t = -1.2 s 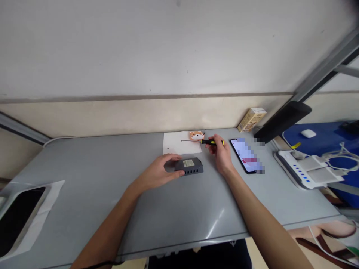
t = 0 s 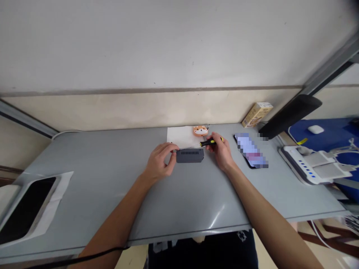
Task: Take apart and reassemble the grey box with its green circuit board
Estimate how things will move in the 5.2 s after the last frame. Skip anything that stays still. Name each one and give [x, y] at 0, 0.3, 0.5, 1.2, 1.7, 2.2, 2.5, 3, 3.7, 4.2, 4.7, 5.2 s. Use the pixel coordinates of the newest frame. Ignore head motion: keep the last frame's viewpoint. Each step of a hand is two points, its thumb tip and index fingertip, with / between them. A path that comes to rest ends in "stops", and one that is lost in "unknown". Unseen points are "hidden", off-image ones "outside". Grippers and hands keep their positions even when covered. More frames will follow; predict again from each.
grey box with green circuit board: [190, 155] [189, 155] [189, 155] [190, 156] [193, 159] [191, 161] [183, 160] [188, 159] [188, 161] [186, 161] [187, 162] [187, 166]
black and yellow screwdriver: [207, 142] [207, 143] [207, 142] [206, 143] [214, 137] [218, 142] [219, 141] [218, 142] [221, 141] stops
left hand: [174, 154]/[179, 151] [173, 153]/[178, 150] [173, 154]/[178, 151] [176, 155]/[180, 151] [184, 166]/[185, 166] [178, 166]/[180, 166] [171, 160]/[176, 157] [186, 162]/[192, 153] [187, 163]/[193, 158] [181, 165]/[189, 155] [182, 157]/[182, 155] [180, 183]/[188, 155]
right hand: [212, 132]/[207, 140] [213, 133]/[207, 140] [213, 132]/[208, 139] [212, 133]/[208, 141] [223, 127]/[218, 135] [221, 131]/[218, 140] [224, 131]/[221, 138] [221, 132]/[220, 138] [224, 131]/[223, 137] [226, 131]/[227, 136] [227, 131]/[224, 137] [226, 131]/[223, 138]

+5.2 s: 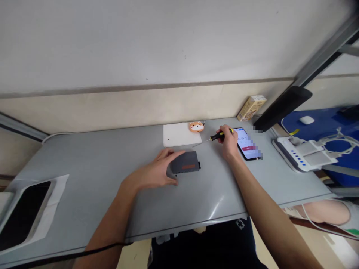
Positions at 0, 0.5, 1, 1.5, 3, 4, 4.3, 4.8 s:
grey box with green circuit board: [185, 163] [185, 162] [191, 156] [188, 155] [186, 152] stops
black and yellow screwdriver: [217, 136] [214, 137] [215, 137] [219, 136] [205, 141] stops
left hand: [179, 180]/[185, 152] [178, 171]/[185, 155] [187, 170]/[187, 151] [182, 165]/[183, 151] [172, 148]/[178, 147] [172, 158]/[175, 152] [173, 157]/[176, 154] [174, 158]/[177, 155]
right hand: [221, 126]/[218, 134] [219, 127]/[216, 135] [219, 127]/[217, 133] [223, 127]/[223, 131] [210, 129]/[209, 138] [206, 131]/[206, 138] stops

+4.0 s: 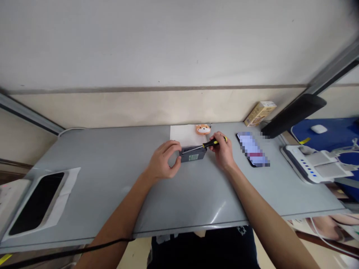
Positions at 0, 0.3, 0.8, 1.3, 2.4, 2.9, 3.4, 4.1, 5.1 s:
black and yellow screwdriver: [210, 143] [210, 143] [210, 144] [210, 144] [195, 141] [215, 136] [224, 141] [221, 142] [221, 139]
small black screw: [175, 140] [175, 140] [175, 140] [175, 140] [175, 140] [188, 136] [200, 151] hidden hidden
left hand: [178, 158]/[182, 152] [180, 158]/[183, 155] [180, 158]/[184, 156] [179, 157]/[182, 156] [171, 155]/[177, 156] [177, 156]/[184, 152] [189, 154]/[194, 152] [190, 156]/[197, 153] [175, 157]/[179, 151]
right hand: [214, 133]/[213, 141] [215, 133]/[213, 140] [214, 134]/[213, 141] [215, 133]/[213, 141] [203, 136]/[194, 140] [228, 126]/[218, 133] [231, 127]/[227, 137] [229, 127]/[223, 138] [231, 128]/[221, 137]

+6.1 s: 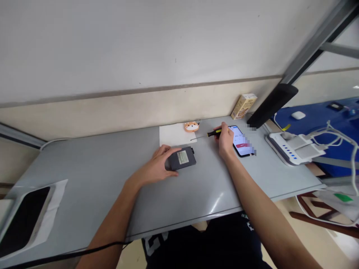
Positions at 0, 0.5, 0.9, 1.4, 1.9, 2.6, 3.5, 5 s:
grey box with green circuit board: [182, 158] [179, 154] [179, 153] [183, 152] [187, 152] [188, 153] [187, 153] [185, 156]
black and yellow screwdriver: [213, 133] [217, 132] [215, 134] [213, 135] [216, 135] [215, 135] [217, 137] [190, 134]
left hand: [178, 174]/[181, 150] [169, 151]/[172, 156] [166, 149]/[172, 154] [179, 155]/[183, 146] [182, 156]/[190, 146] [184, 157]/[193, 150] [184, 156]/[191, 149] [185, 161]/[183, 153]
right hand: [223, 121]/[215, 130] [228, 120]/[221, 128] [225, 122]/[218, 131] [222, 124]/[216, 132] [225, 123]/[220, 131] [224, 125]/[218, 131] [230, 126]/[220, 133] [203, 131]/[193, 132]

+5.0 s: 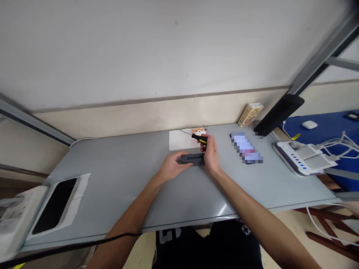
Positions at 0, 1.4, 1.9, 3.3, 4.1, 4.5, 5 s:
grey box with green circuit board: [192, 158] [186, 158] [187, 158] [186, 158] [179, 169] stops
black and yellow screwdriver: [198, 138] [193, 168] [203, 156] [212, 145] [210, 149] [205, 153] [200, 162]
left hand: [192, 163]/[191, 156] [179, 152]/[182, 152] [186, 164]/[189, 159] [171, 143]/[174, 142] [177, 154]/[186, 153] [179, 153]/[185, 155] [181, 155]/[185, 155]
right hand: [210, 135]/[201, 137] [192, 163]/[190, 171] [216, 142]/[205, 153] [224, 135]/[216, 141] [221, 136]/[214, 147] [212, 141]/[206, 153] [204, 148]/[200, 162]

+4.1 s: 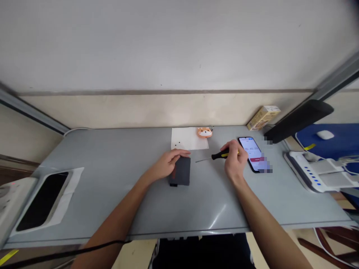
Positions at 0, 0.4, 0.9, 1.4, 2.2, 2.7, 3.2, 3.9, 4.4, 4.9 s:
grey box with green circuit board: [181, 171] [180, 171] [180, 172] [181, 174] [179, 170] [179, 170] [187, 165] [188, 165] [187, 165] [190, 165]
grey box cover: hidden hidden hidden hidden hidden hidden hidden [195, 166] [212, 164] [212, 163]
black and yellow screwdriver: [218, 155] [213, 160] [206, 170] [205, 171] [222, 151] [224, 149] [228, 159] [206, 172] [222, 162] [214, 163]
left hand: [180, 156]/[189, 156] [181, 154]/[188, 158] [184, 158]/[189, 158] [189, 168]/[195, 165] [182, 149]/[182, 150] [172, 143]/[176, 141] [185, 160]/[182, 151] [189, 178]/[189, 156] [184, 176]/[185, 153] [190, 175]/[193, 161]
right hand: [233, 142]/[222, 153] [221, 147]/[213, 158] [212, 155]/[206, 168] [211, 154]/[205, 169] [237, 138]/[224, 148] [240, 137]/[227, 146] [240, 142]/[230, 154] [218, 168]/[208, 172] [242, 148]/[226, 160] [226, 155]/[215, 165]

